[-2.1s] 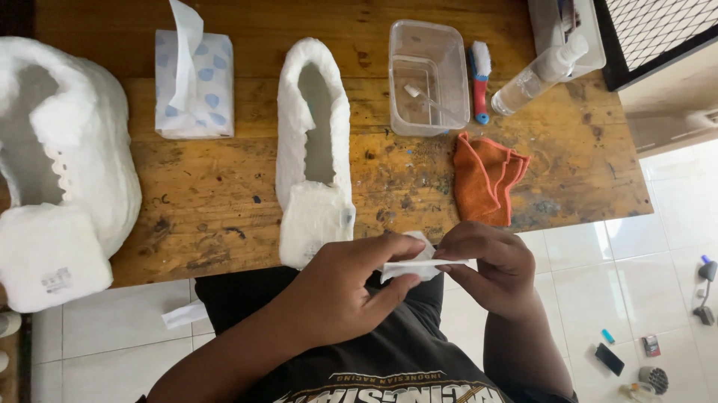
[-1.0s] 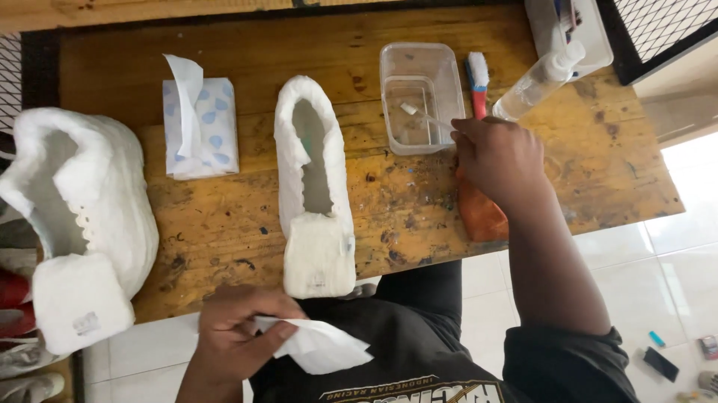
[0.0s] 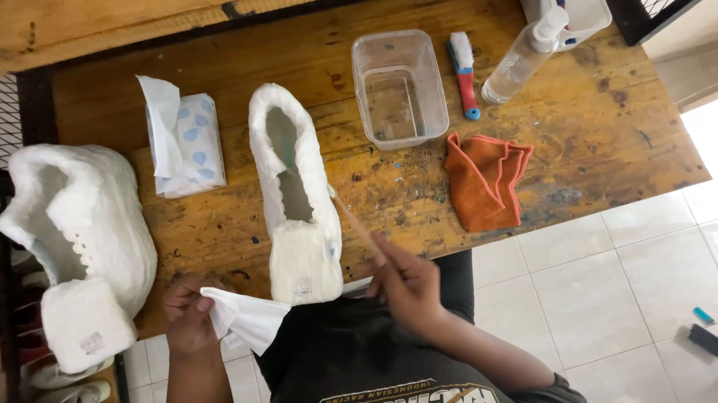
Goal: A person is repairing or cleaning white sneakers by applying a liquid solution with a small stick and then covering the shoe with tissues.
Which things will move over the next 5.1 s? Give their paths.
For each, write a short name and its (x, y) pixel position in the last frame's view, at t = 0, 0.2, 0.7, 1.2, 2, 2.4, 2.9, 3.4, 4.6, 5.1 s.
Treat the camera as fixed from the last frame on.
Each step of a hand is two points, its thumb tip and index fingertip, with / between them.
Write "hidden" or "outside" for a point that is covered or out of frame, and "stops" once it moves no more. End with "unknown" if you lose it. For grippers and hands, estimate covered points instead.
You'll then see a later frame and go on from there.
white tissue sheet: (247, 317) (246, 316) (246, 317) (250, 315) (254, 315) (257, 314) (258, 314) (259, 313) (265, 304) (238, 304)
clear toothbrush: (356, 224) (351, 225) (345, 218) (341, 203) (347, 196) (338, 199) (352, 195) (347, 183) (410, 128) (423, 117)
left hand: (208, 301)/(213, 292) (206, 299)/(211, 289) (208, 298)/(213, 289) (212, 296)/(217, 289) (216, 295)/(220, 287) (217, 295)/(221, 288) (221, 294)/(224, 286) (223, 292)/(225, 284) (235, 282)/(237, 280) (210, 291)/(212, 290)
right hand: (379, 261)/(373, 233) (370, 262)/(359, 239) (359, 264)/(349, 234) (352, 253)/(348, 222) (376, 243)/(366, 219) (374, 246)/(358, 222) (373, 243)/(371, 221) (364, 232)/(363, 209) (455, 168)/(454, 171) (448, 137)/(448, 128)

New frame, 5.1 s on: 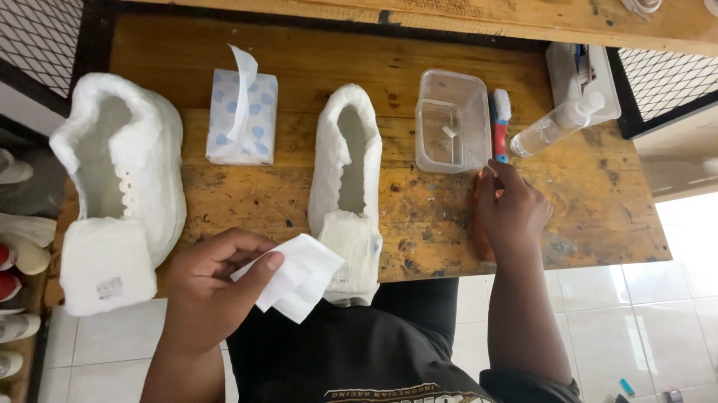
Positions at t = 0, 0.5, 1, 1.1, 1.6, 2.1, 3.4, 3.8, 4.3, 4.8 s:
white tissue sheet: (298, 275) (297, 263) (398, 282) (404, 283) (419, 276) (410, 223) (346, 148) (342, 151) (358, 151) (362, 149)
left hand: (277, 257)/(276, 257) (283, 247)/(282, 247) (398, 277)/(394, 277) (410, 278)/(412, 275) (416, 281)/(417, 270) (386, 219)/(392, 214) (327, 132)/(333, 142) (324, 134)/(326, 147) (346, 153)/(344, 158) (351, 163)/(348, 166)
right hand: (489, 173)/(491, 165) (482, 170)/(490, 161) (431, 308)/(422, 227) (420, 285)/(419, 251) (437, 269)/(442, 258) (442, 233)/(451, 200) (455, 225)/(457, 210) (456, 225)/(457, 210) (452, 227)/(454, 212) (450, 228)/(452, 213)

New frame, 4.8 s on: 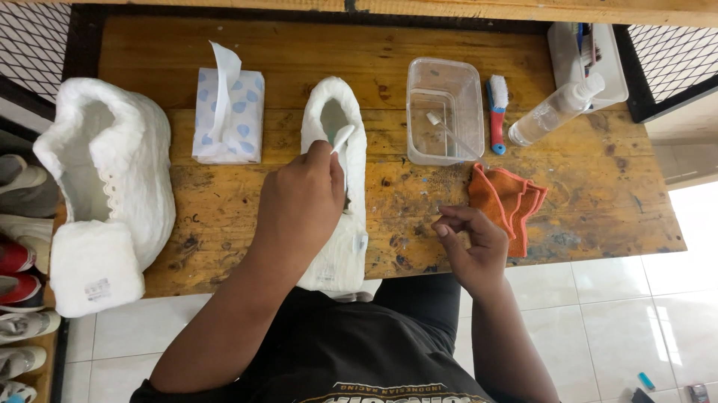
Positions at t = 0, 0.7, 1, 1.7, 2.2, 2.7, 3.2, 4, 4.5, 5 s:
left hand: (331, 160)/(330, 163) (324, 160)/(322, 165) (332, 167)/(329, 177) (347, 165)/(340, 170) (347, 181)/(341, 161) (335, 176)/(334, 162) (327, 150)/(324, 158) (342, 159)/(340, 167) (327, 170)/(336, 171) (322, 178)/(353, 165)
right hand: (441, 223)/(442, 208) (429, 227)/(430, 210) (407, 223)/(410, 206) (417, 222)/(417, 206) (415, 219)/(418, 206) (405, 200)/(401, 189) (405, 206)/(404, 192) (408, 209)/(408, 196) (407, 205)/(406, 193) (385, 162)/(384, 148)

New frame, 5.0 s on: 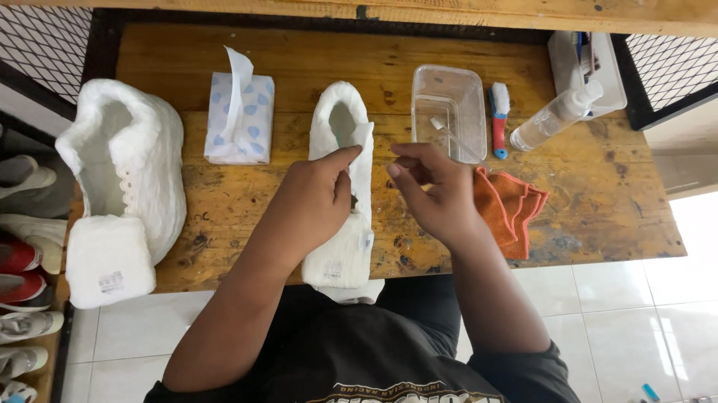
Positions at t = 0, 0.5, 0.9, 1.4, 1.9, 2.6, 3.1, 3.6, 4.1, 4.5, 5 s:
white tissue sheet: (363, 154) (365, 154) (365, 155) (363, 150) (363, 150) (364, 168) (361, 170) (362, 168) (361, 168) (364, 161) (364, 161)
left hand: (334, 176)/(364, 164) (355, 173)/(359, 155) (362, 174)/(351, 149) (373, 165)/(349, 145) (372, 142)/(349, 139) (372, 138)/(373, 128) (369, 132)/(376, 125) (364, 131)/(379, 130) (368, 128)/(372, 126) (357, 156)/(342, 139) (284, 170)/(295, 181)
right hand: (394, 163)/(393, 149) (374, 156)/(369, 146) (378, 165)/(376, 148) (376, 167)/(373, 148) (362, 213)/(378, 146) (372, 212)/(385, 137) (361, 195)/(368, 127) (357, 199)/(369, 126) (375, 204)/(386, 126) (378, 192)/(385, 125) (411, 179)/(403, 162)

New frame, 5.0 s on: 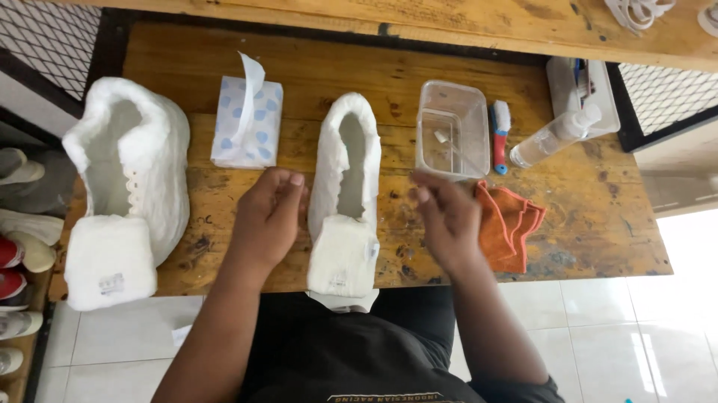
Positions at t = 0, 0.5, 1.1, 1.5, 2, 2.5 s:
orange cloth: (509, 225) (509, 225) (509, 225) (495, 213) (411, 215) (454, 225)
left hand: (295, 177)/(303, 188) (286, 202)/(282, 238) (314, 175)/(300, 171) (300, 193)/(278, 224) (294, 181)/(295, 198) (309, 137)/(301, 141)
right hand: (419, 191)/(412, 174) (408, 217)/(392, 203) (407, 225)/(387, 209) (479, 220)/(511, 201) (410, 243)/(410, 213) (471, 256)/(460, 235)

